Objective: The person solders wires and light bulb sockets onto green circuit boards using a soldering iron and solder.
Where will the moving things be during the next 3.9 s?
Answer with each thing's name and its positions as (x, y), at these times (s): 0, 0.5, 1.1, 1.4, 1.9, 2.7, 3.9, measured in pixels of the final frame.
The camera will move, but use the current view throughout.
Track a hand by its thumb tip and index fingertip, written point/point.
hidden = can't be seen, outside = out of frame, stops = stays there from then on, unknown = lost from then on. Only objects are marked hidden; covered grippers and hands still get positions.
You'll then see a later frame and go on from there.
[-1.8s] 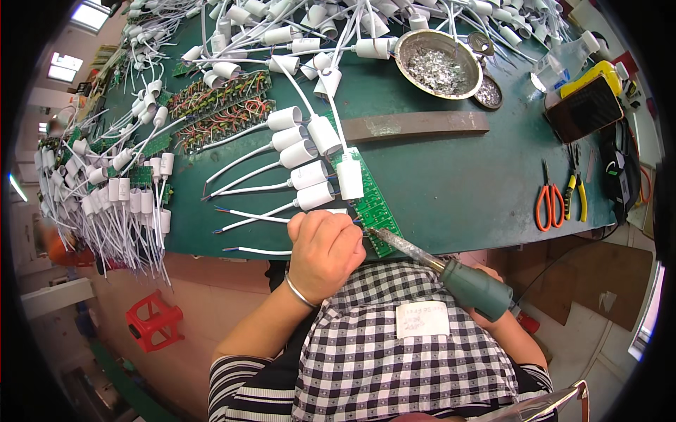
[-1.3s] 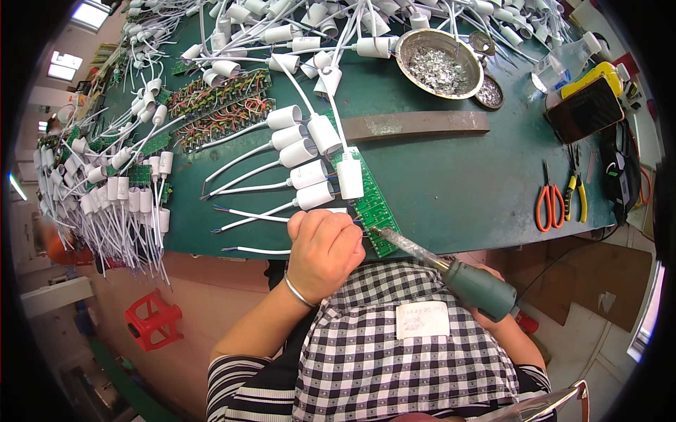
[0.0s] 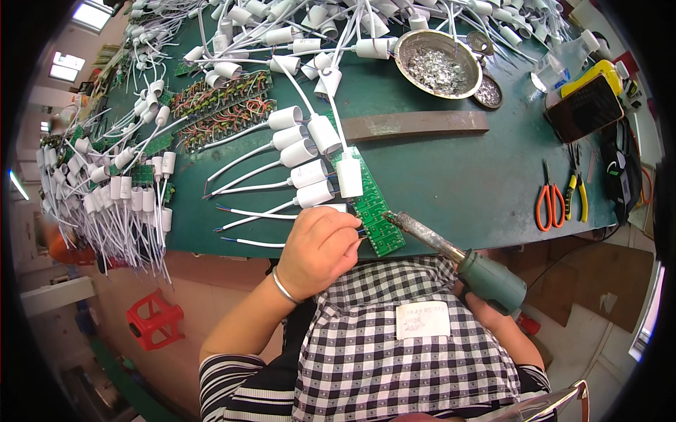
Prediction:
green soldering gun: (481, 275) (473, 281) (468, 284) (477, 282) (484, 276) (539, 241) (464, 197)
white bulb socket with wire: hidden hidden hidden hidden (343, 242) (364, 204) (364, 204)
white bulb socket with wire: (372, 49) (372, 49) (372, 49) (372, 49) (372, 49) (370, 49) (372, 87)
left hand: (350, 244)/(352, 240) (352, 239)/(352, 238) (354, 239)/(353, 240) (353, 240)/(353, 240) (345, 249)/(346, 231) (302, 48)/(303, 42) (346, 258)/(353, 243)
right hand: (460, 292)/(457, 277) (456, 292)/(452, 281) (452, 298)/(449, 286) (457, 295)/(456, 280) (460, 293)/(458, 272) (518, 262)/(508, 234) (470, 234)/(445, 205)

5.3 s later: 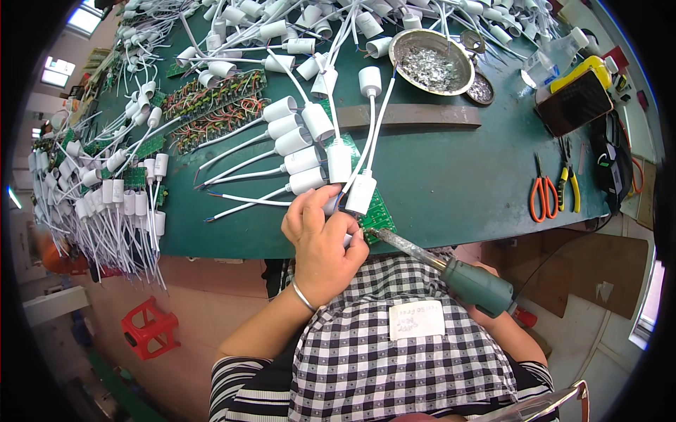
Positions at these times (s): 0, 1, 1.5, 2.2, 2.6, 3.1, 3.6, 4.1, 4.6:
green soldering gun: (465, 281) (472, 279) (471, 280) (485, 275) (507, 158) (487, 109) (486, 107) (503, 112) (508, 117)
green circuit board strip with white sockets: (353, 177) (353, 177) (353, 177) (353, 177) (353, 177) (313, 191) (313, 177) (188, 170) hidden
white bulb socket with wire: (361, 194) (361, 194) (361, 194) (361, 194) (361, 194) (291, 205) (293, 185) (197, 250) (45, 286)
white bulb socket with wire: (345, 239) (347, 239) (349, 247) (351, 246) (348, 245) (299, 236) (293, 208) (207, 268) (63, 313)
left hand: (352, 235)/(348, 235) (351, 234)/(347, 233) (354, 244)/(350, 240) (355, 242)/(351, 238) (354, 241)/(349, 237) (274, 267)/(269, 266) (303, 238)/(273, 221) (158, 250)/(180, 199) unknown
right hand: (447, 294)/(449, 283) (459, 290)/(454, 284) (457, 294)/(454, 287) (461, 291)/(457, 285) (502, 191)/(481, 159) (481, 127)/(464, 107) (478, 131)/(463, 108) (490, 131)/(475, 106) (503, 133)/(484, 106)

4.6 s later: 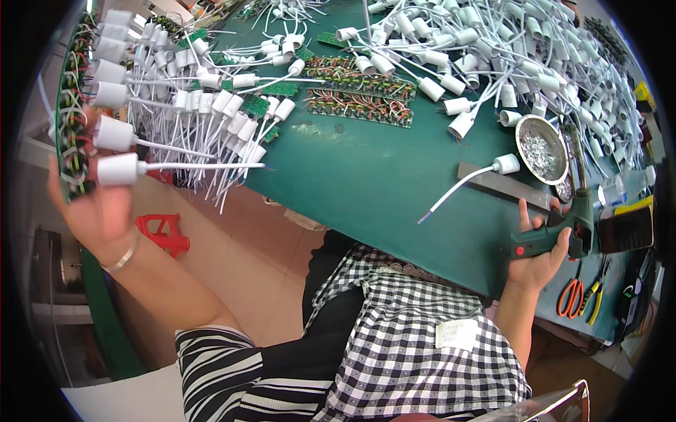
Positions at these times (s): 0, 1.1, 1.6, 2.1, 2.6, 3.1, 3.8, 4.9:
green circuit board strip: (359, 116) (359, 116) (359, 116) (359, 116) (359, 116) (361, 122) (422, 260) (413, 233)
green circuit board strip: (360, 104) (360, 104) (360, 104) (360, 104) (360, 104) (369, 113) (360, 125) (360, 125)
left hand: (56, 159)/(79, 114) (233, 143)/(271, 139) (262, 397)/(284, 408) (271, 392)/(293, 400) (370, 107)/(369, 97) (365, 123)/(360, 106) (435, 268)/(440, 224) (465, 205)/(470, 180)
right hand: (568, 230)/(563, 203) (566, 236)/(561, 207) (567, 236)/(563, 208) (569, 238)/(566, 210) (567, 234)/(560, 208) (566, 231)/(562, 207) (567, 230)/(562, 206) (576, 239)/(573, 216)

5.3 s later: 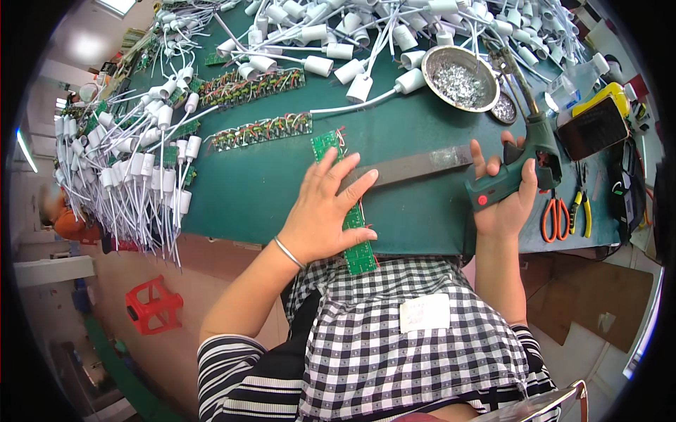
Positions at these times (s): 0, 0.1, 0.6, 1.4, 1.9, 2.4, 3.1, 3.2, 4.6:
green soldering gun: (539, 142) (544, 145) (583, 171) (469, 143) (432, 156) (428, 159) (528, 174) (532, 181) (503, 178)
green circuit board strip: (350, 209) (357, 209) (386, 184) stops
white bulb socket with wire: (410, 81) (410, 81) (410, 81) (410, 81) (410, 81) (410, 81) (410, 81) (410, 81) (326, 164)
left hand: (375, 230)/(371, 170) (381, 230)/(379, 170) (420, 202)/(404, 134) (449, 234)/(442, 185) (418, 246)/(411, 201) (414, 245)/(403, 207) (490, 234)/(483, 190) (489, 237)/(486, 189) (342, 170)/(336, 158)
right hand: (534, 163)/(521, 140) (538, 167)/(525, 144) (576, 188)/(565, 158) (471, 239)/(469, 229) (468, 196)/(467, 185) (456, 208)/(454, 198) (483, 237)/(494, 188) (487, 227)/(498, 180) (497, 209)/(480, 173)

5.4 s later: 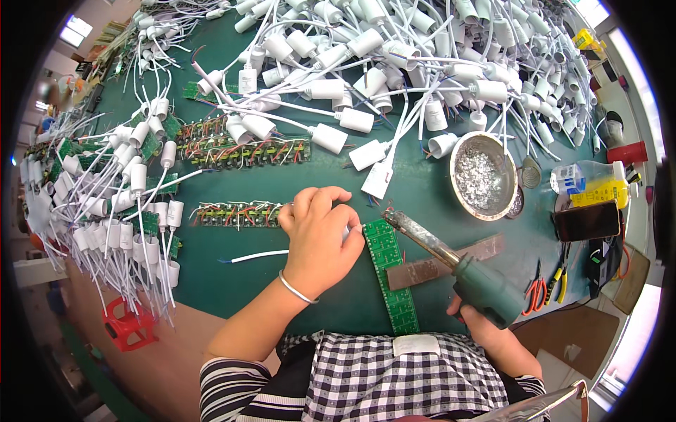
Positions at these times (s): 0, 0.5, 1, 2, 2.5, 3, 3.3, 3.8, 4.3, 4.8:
green soldering gun: (477, 281) (458, 286) (454, 285) (460, 287) (459, 286) (495, 269) (507, 272) (510, 277) (498, 277) (471, 296)
white bulb socket with wire: (368, 154) (368, 154) (368, 154) (368, 154) (368, 154) (368, 154) (368, 154) (346, 128) (350, 277) (354, 246)
left hand: (352, 231)/(351, 228) (351, 232)/(351, 230) (352, 231)/(351, 229) (351, 233)/(350, 232) (352, 234)/(351, 232) (357, 227)/(354, 223) (317, 200)/(311, 185) (332, 146)/(326, 121) (359, 281)/(356, 263) (353, 248)/(353, 242)
right hand: (456, 311)/(458, 271) (450, 303)/(458, 268) (445, 303)/(457, 270) (451, 306)/(462, 274) (441, 312)/(443, 292) (476, 297)/(474, 269) (486, 293)/(487, 267) (488, 301)/(494, 270) (478, 302)/(483, 272) (454, 316)/(467, 282)

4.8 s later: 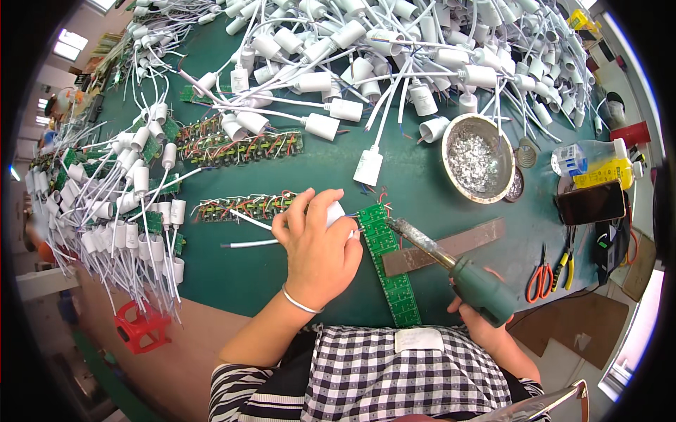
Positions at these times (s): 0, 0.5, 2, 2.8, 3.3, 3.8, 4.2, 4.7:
green soldering gun: (473, 283) (456, 283) (456, 281) (505, 273) (513, 273) (503, 263) (518, 270) (491, 280)
white bulb socket with wire: (349, 234) (349, 233) (349, 237) (346, 239) (334, 240) stops
white bulb socket with wire: (369, 168) (369, 168) (369, 168) (369, 168) (372, 178) (322, 278) (347, 234) (355, 254)
left hand: (349, 236)/(349, 231) (350, 233)/(349, 232) (350, 234)/(353, 230) (350, 232)/(351, 227) (360, 175)/(387, 170) (328, 283)/(326, 267) (338, 236)/(354, 214) (357, 249)/(359, 240)
right hand: (456, 304)/(468, 269) (438, 309)/(439, 289) (439, 310)/(442, 288) (481, 297)/(479, 268) (490, 298)/(492, 268) (481, 290)/(482, 258) (492, 294)/(495, 264) (468, 305)/(466, 275)

